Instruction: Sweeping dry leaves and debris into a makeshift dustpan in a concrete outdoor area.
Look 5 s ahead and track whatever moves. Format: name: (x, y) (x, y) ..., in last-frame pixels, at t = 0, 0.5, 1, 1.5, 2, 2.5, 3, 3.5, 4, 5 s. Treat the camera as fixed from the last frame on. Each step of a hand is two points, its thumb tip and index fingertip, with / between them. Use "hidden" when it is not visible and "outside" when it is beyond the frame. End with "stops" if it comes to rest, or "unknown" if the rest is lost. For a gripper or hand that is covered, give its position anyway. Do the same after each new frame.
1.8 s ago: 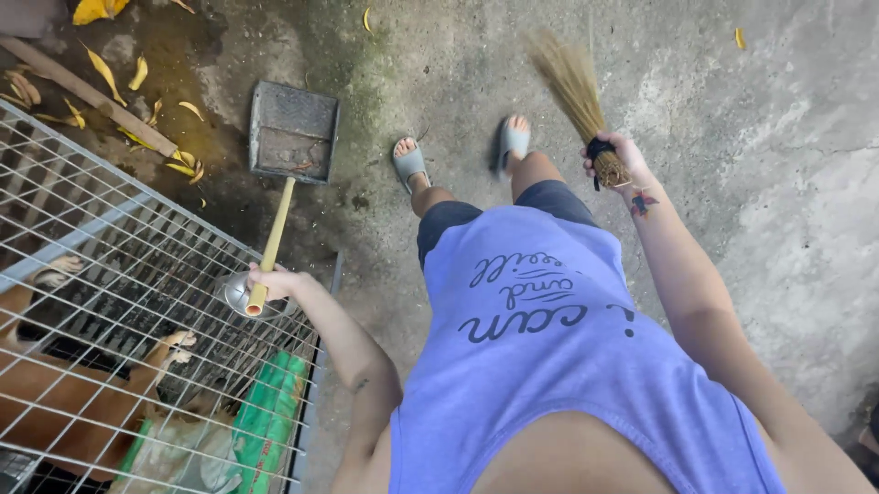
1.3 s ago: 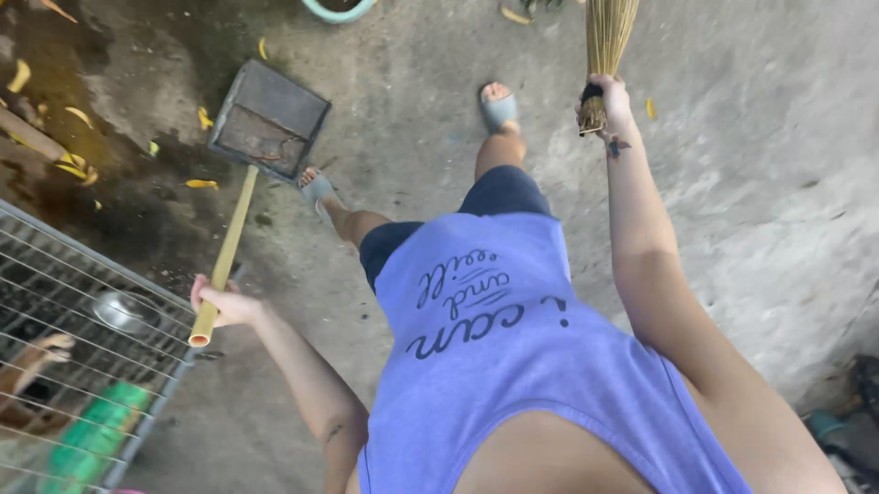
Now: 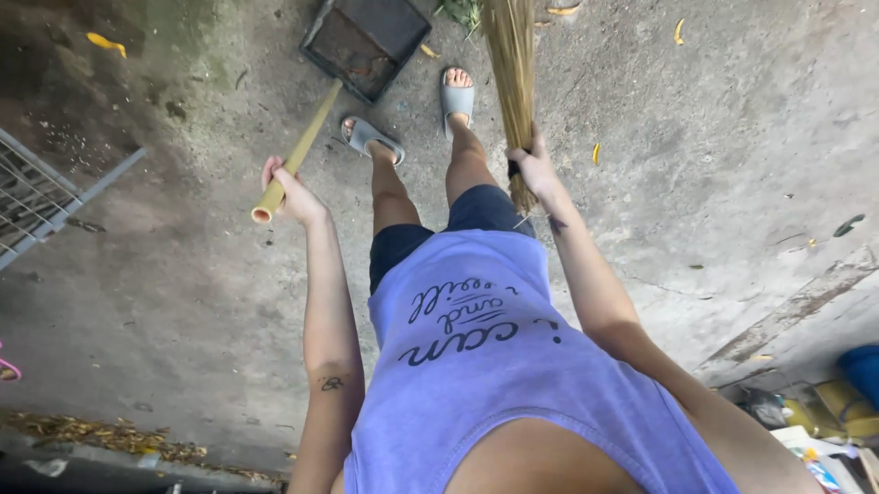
stick broom with black binding: (514, 82) (504, 75) (479, 73) (547, 65) (433, 147) (432, 41) (453, 46) (412, 110) (430, 58) (400, 31)
black dustpan with long yellowish handle: (358, 58) (362, 56) (338, 101) (349, 126) (351, 136) (356, 111) (357, 109) (350, 136) (355, 134) (359, 133)
pile of green and yellow leaves: (461, 14) (461, 14) (430, 41) (453, 44) (359, 126) (330, 124) (338, 119) (332, 139) (331, 141) (331, 152)
left hand: (276, 168)/(270, 159) (303, 185)/(292, 176) (291, 220)/(286, 212) (323, 196)/(316, 187) (335, 170)/(328, 163) (332, 166)/(325, 161) (335, 188)/(321, 184) (330, 190)/(320, 186) (343, 190)/(333, 185) (347, 209)/(335, 208)
right hand: (509, 147)/(535, 115) (527, 143)/(543, 102) (505, 128)/(520, 87) (544, 83)/(541, 97) (459, 179)/(458, 157) (448, 83)/(455, 57) (474, 95)/(480, 38) (470, 148)/(455, 103) (465, 81)/(448, 43) (425, 58)/(406, 5)

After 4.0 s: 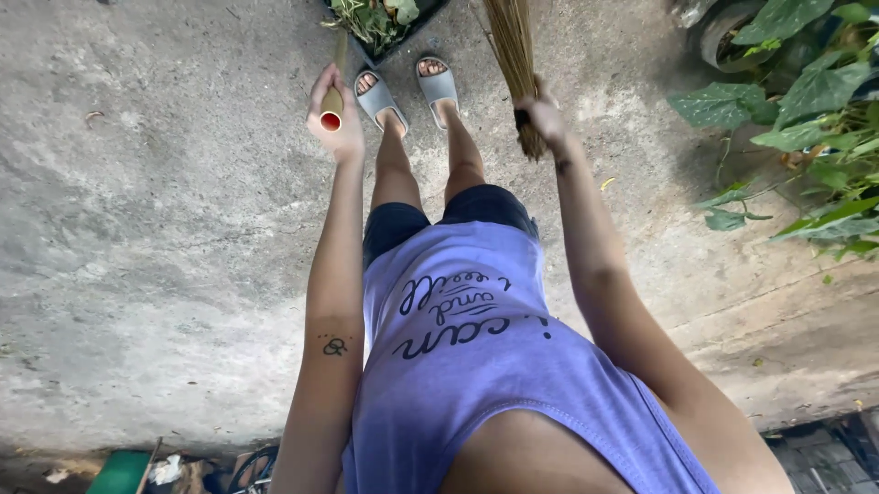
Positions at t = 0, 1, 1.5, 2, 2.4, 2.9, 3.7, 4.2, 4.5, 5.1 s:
stick broom with black binding: (515, 58) (528, 15) (499, 81) (511, 47) (497, 31) (491, 28) outside outside outside outside
black dustpan with long yellowish handle: (368, 30) (363, 35) (367, 44) (371, 41) (367, 54) (358, 54) outside outside outside outside
pile of green and yellow leaves: (374, 19) (360, 28) (370, 35) (371, 32) (363, 45) (359, 42) (251, 5) outside outside outside
left hand: (338, 76)/(332, 60) (320, 98)/(307, 83) (320, 97)/(303, 85) (325, 93)/(308, 79) (335, 92)/(321, 81) (333, 100)/(316, 88) (247, 128)/(234, 120) outside outside outside
right hand: (522, 104)/(538, 65) (528, 59)/(548, 3) (528, 159)/(539, 118) (512, 107)/(531, 67) (498, 86)/(508, 61) (519, 113)/(530, 66) (414, 58)/(411, 25) outside outside outside

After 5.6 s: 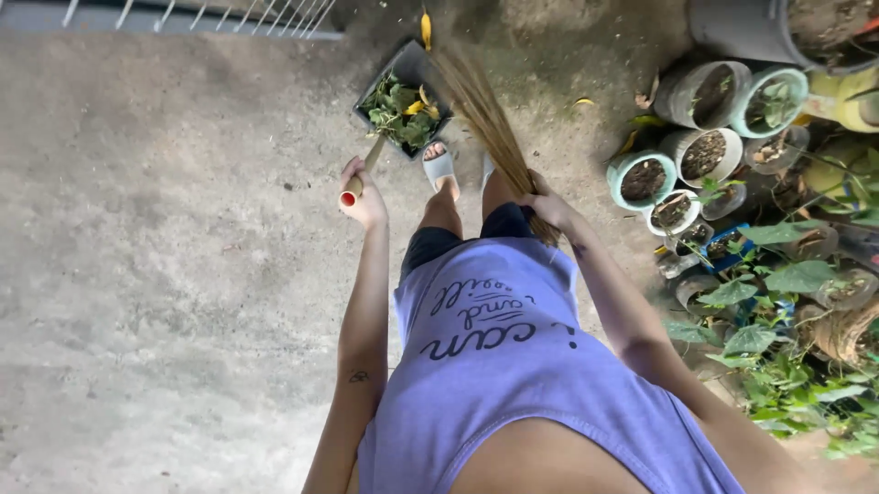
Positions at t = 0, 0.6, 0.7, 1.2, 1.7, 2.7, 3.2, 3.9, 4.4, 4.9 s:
stick broom with black binding: (493, 134) (644, 0) outside outside outside (636, 23) outside outside (611, 35) (600, 53)
black dustpan with long yellowish handle: (401, 107) outside outside outside outside outside outside outside (527, 18) (513, 46)
pile of green and yellow leaves: (401, 113) outside outside outside outside outside outside outside (510, 20) (512, 43)
left hand: (358, 171)/(357, 159) (446, 92)/(444, 85) (469, 74)/(467, 67) (513, 63)/(509, 54) (527, 52)/(524, 43) (539, 45)/(534, 38) (526, 50)/(519, 39) (506, 122)/(493, 118) (501, 121)/(491, 113) (487, 155)/(477, 149)
right hand: (517, 200)/(522, 169) (640, 50)/(630, 48) (664, 6)/(651, 7) (680, 63)/(691, 21) outside/(663, 9) (688, 103)/(686, 72) outside outside (702, 94)/(685, 69) (647, 103)/(642, 82)

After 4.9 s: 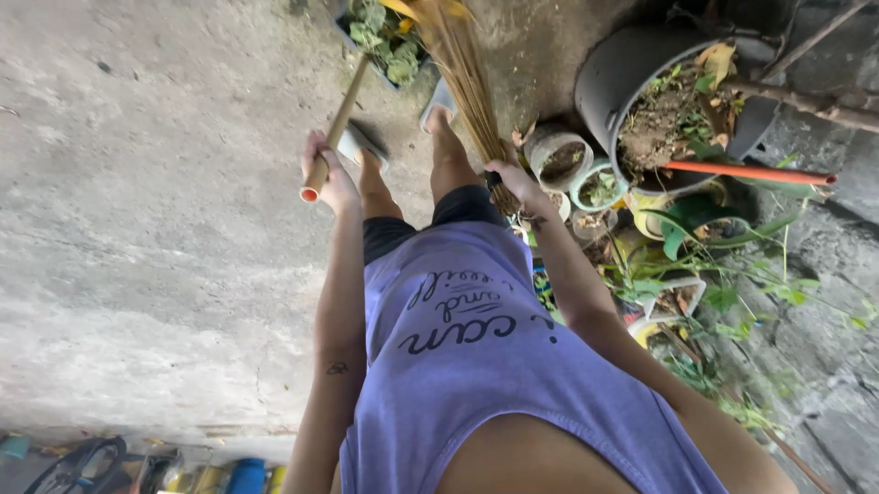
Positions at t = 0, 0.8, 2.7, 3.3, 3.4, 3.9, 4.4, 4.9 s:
stick broom with black binding: (470, 93) (419, 65) (387, 184) (411, 196) (404, 209) (452, 204) (462, 220) (477, 202)
black dustpan with long yellowish handle: (385, 44) (262, 55) (320, 113) (375, 156) (381, 156) (400, 164) stops
pile of green and yellow leaves: (385, 41) (262, 53) (324, 114) (378, 157) (383, 161) (400, 163) stops
left hand: (323, 148)/(315, 136) (193, 152)/(178, 139) (282, 133)/(291, 131) (336, 184)/(342, 177) (343, 186)/(349, 179) (358, 192)/(363, 184) (358, 193)/(363, 183) (358, 187)/(361, 175)
right hand: (487, 163)/(498, 137) (409, 88)/(431, 58) (369, 224)/(382, 216) (393, 227)/(407, 218) (385, 246)/(402, 233) (431, 231)/(445, 222) (433, 248)/(444, 240) (450, 236)/(467, 224)

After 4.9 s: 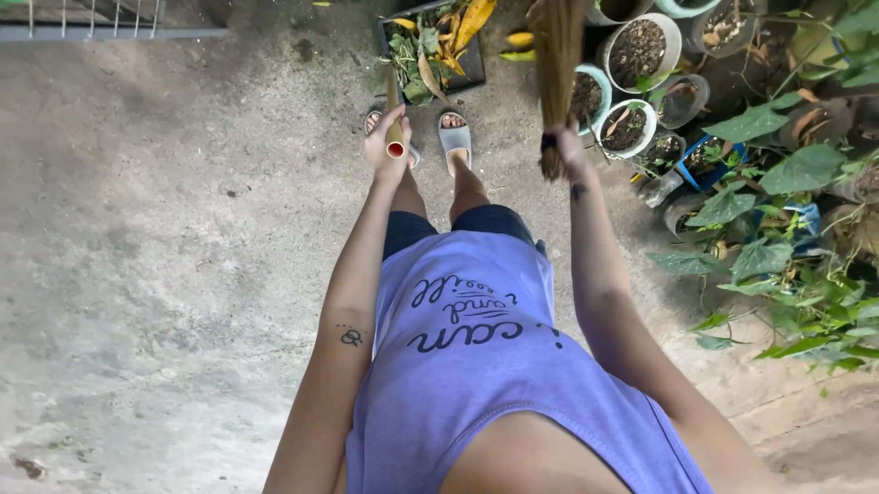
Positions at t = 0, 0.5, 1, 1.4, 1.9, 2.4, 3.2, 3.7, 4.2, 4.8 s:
stick broom with black binding: (555, 69) (499, 105) (525, 101) (524, 103) (475, 93) (517, 40) (443, 104) (307, 168) (165, 222) (1, 275)
black dustpan with long yellowish handle: (426, 55) (416, 60) (427, 71) (412, 65) (408, 73) (405, 60) (375, 98) (260, 200) (119, 284) (21, 331)
pile of green and yellow leaves: (429, 52) (420, 57) (431, 67) (417, 63) (407, 74) (400, 60) (369, 105) (258, 205) (119, 290) (19, 333)
left hand: (406, 116)/(402, 103) (403, 115)/(399, 103) (401, 124)/(402, 114) (396, 126)/(395, 116) (412, 112)/(400, 102) (409, 120)/(402, 115) (374, 176)/(372, 175) (292, 257)/(293, 256) (197, 328)/(198, 327) (106, 375)/(111, 373)
right hand: (548, 127)/(564, 108) (520, 166)/(533, 142) (529, 148)/(522, 157) (536, 165)/(544, 144) (496, 141)/(507, 118) (533, 84)/(546, 54) (478, 147)/(479, 120) (350, 181)/(352, 166) (209, 229)/(200, 196) (10, 270)/(12, 240)

